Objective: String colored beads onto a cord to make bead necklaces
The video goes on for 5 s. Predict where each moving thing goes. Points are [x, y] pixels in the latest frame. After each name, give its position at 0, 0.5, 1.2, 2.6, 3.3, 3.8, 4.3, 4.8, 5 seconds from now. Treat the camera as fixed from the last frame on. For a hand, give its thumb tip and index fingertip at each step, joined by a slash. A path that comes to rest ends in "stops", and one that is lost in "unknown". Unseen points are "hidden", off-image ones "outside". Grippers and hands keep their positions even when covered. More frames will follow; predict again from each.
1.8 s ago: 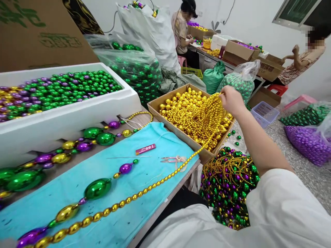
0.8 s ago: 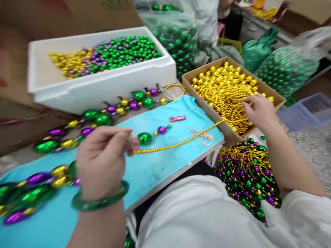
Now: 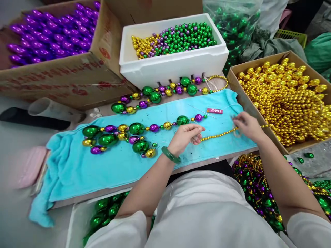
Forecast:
strand of small gold beads: [220, 135] [210, 137] [212, 136] [221, 131] [224, 131] [200, 144] [212, 136] [216, 115] [224, 117]
pink thread snips: [238, 120] [222, 124] [220, 131] [236, 121] stops
left hand: [204, 129]/[204, 130] [204, 120]/[205, 123] [207, 124]/[209, 125] [216, 135]/[216, 139] [200, 119]/[203, 127] [192, 112]/[200, 121] [194, 144]/[191, 143] [257, 181]/[254, 180] [258, 177]/[256, 174]
right hand: [234, 121]/[237, 121] [218, 129]/[218, 128] [214, 133]/[210, 132] [221, 126]/[211, 120] [242, 151]/[239, 150] [195, 137]/[197, 137] [221, 121]/[223, 123] [235, 82]/[241, 86] [242, 82]/[247, 85]

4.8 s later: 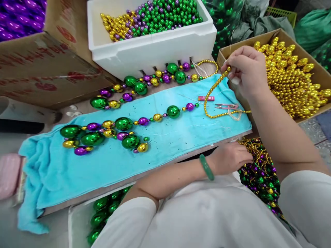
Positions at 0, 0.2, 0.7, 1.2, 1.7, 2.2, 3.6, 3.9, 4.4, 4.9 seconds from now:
strand of small gold beads: [207, 100] [215, 101] [224, 104] [225, 103] [220, 105] [219, 104] [197, 121] stops
left hand: [250, 161]/[248, 161] [252, 158]/[250, 155] [231, 128]/[229, 129] [216, 122]/[217, 120] [211, 124]/[209, 125] [212, 120]/[213, 122] [196, 114]/[197, 117] [199, 114]/[200, 117] [202, 116]/[202, 118] [198, 110]/[199, 111]
right hand: [224, 59]/[230, 64] [231, 60]/[237, 62] [227, 73]/[234, 74] [233, 77]/[238, 80] [236, 97]/[236, 100] [229, 103]/[228, 107] [195, 114]/[194, 111] [199, 111]/[200, 113] [205, 106]/[205, 108] [204, 113]/[203, 115]

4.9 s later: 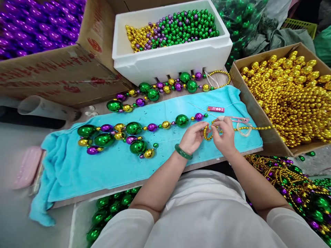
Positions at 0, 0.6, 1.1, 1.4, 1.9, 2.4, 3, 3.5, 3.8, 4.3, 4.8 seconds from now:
strand of small gold beads: [208, 135] [208, 138] [207, 138] [208, 137] [209, 136] [209, 136] [206, 136] [207, 137] [208, 138] [204, 127] [205, 131]
left hand: [207, 124]/[208, 125] [213, 135]/[211, 137] [210, 129]/[208, 130] [209, 129]/[208, 131] [209, 127]/[209, 129] [205, 124]/[206, 125] [205, 124]/[205, 126] [205, 127]/[206, 130] [204, 131]/[205, 134] [168, 140]/[166, 142] [183, 138]/[185, 130]
right hand: [213, 128]/[211, 129] [210, 130]/[210, 132] [209, 130]/[210, 132] [209, 127]/[209, 124] [210, 125]/[210, 127] [207, 125]/[208, 127] [209, 127]/[205, 128] [215, 124]/[212, 125] [213, 127]/[210, 129] [241, 131]/[237, 128] [223, 133]/[220, 132]

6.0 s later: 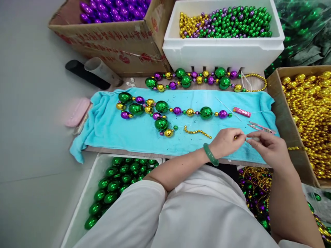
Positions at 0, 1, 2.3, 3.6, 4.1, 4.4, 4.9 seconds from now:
strand of small gold beads: [204, 134] [225, 142] [214, 137] [219, 136] [221, 136] stops
left hand: [245, 137]/[244, 144] [232, 129]/[232, 131] [179, 134]/[181, 134] [190, 134]/[191, 134] [198, 136]/[200, 134] [193, 135]/[194, 134] [200, 134]/[200, 134]
right hand: [247, 143]/[245, 139] [240, 136]/[238, 136] [250, 141]/[251, 140] stops

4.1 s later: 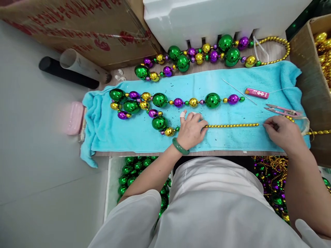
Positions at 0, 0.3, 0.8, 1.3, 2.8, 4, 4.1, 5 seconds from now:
strand of small gold beads: [233, 125] [234, 125] [237, 125] [240, 124] [254, 122] [263, 121] [264, 121] [237, 121]
left hand: [206, 129]/[207, 126] [200, 128]/[200, 127] [207, 127]/[208, 126] [219, 127]/[218, 126] [236, 127]/[234, 122] [245, 124]/[245, 120] [252, 125]/[250, 120] [255, 123]/[251, 127]
right hand: [266, 126]/[265, 125] [266, 126]/[265, 125] [266, 125]/[265, 125] [266, 125]/[264, 125] [267, 123]/[265, 124] [266, 122]/[263, 124] [267, 122]/[263, 124] [259, 126]/[254, 126]

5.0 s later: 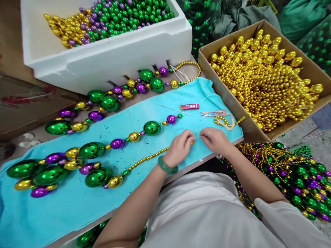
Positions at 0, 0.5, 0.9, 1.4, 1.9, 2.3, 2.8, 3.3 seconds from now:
strand of small gold beads: [160, 152] [152, 156] [141, 161] [141, 161] [133, 166] [138, 167] [150, 164] [146, 171]
pink thread snips: [214, 113] [214, 113] [214, 113] [214, 113] [214, 115] [214, 117] [204, 127] [202, 128]
left hand: [194, 138]/[195, 141] [141, 145]/[143, 147] [185, 140]/[187, 144] [200, 136]/[199, 134] [194, 145]/[195, 145] [153, 138]/[160, 141] [171, 146]/[173, 149] [184, 153]/[187, 154]
right hand: [201, 137]/[199, 138] [197, 145]/[195, 147] [179, 166]/[178, 167] [204, 135]/[201, 134] [221, 117]/[219, 117] [218, 119]/[217, 115] [191, 132]/[192, 134] [191, 134]/[193, 137]

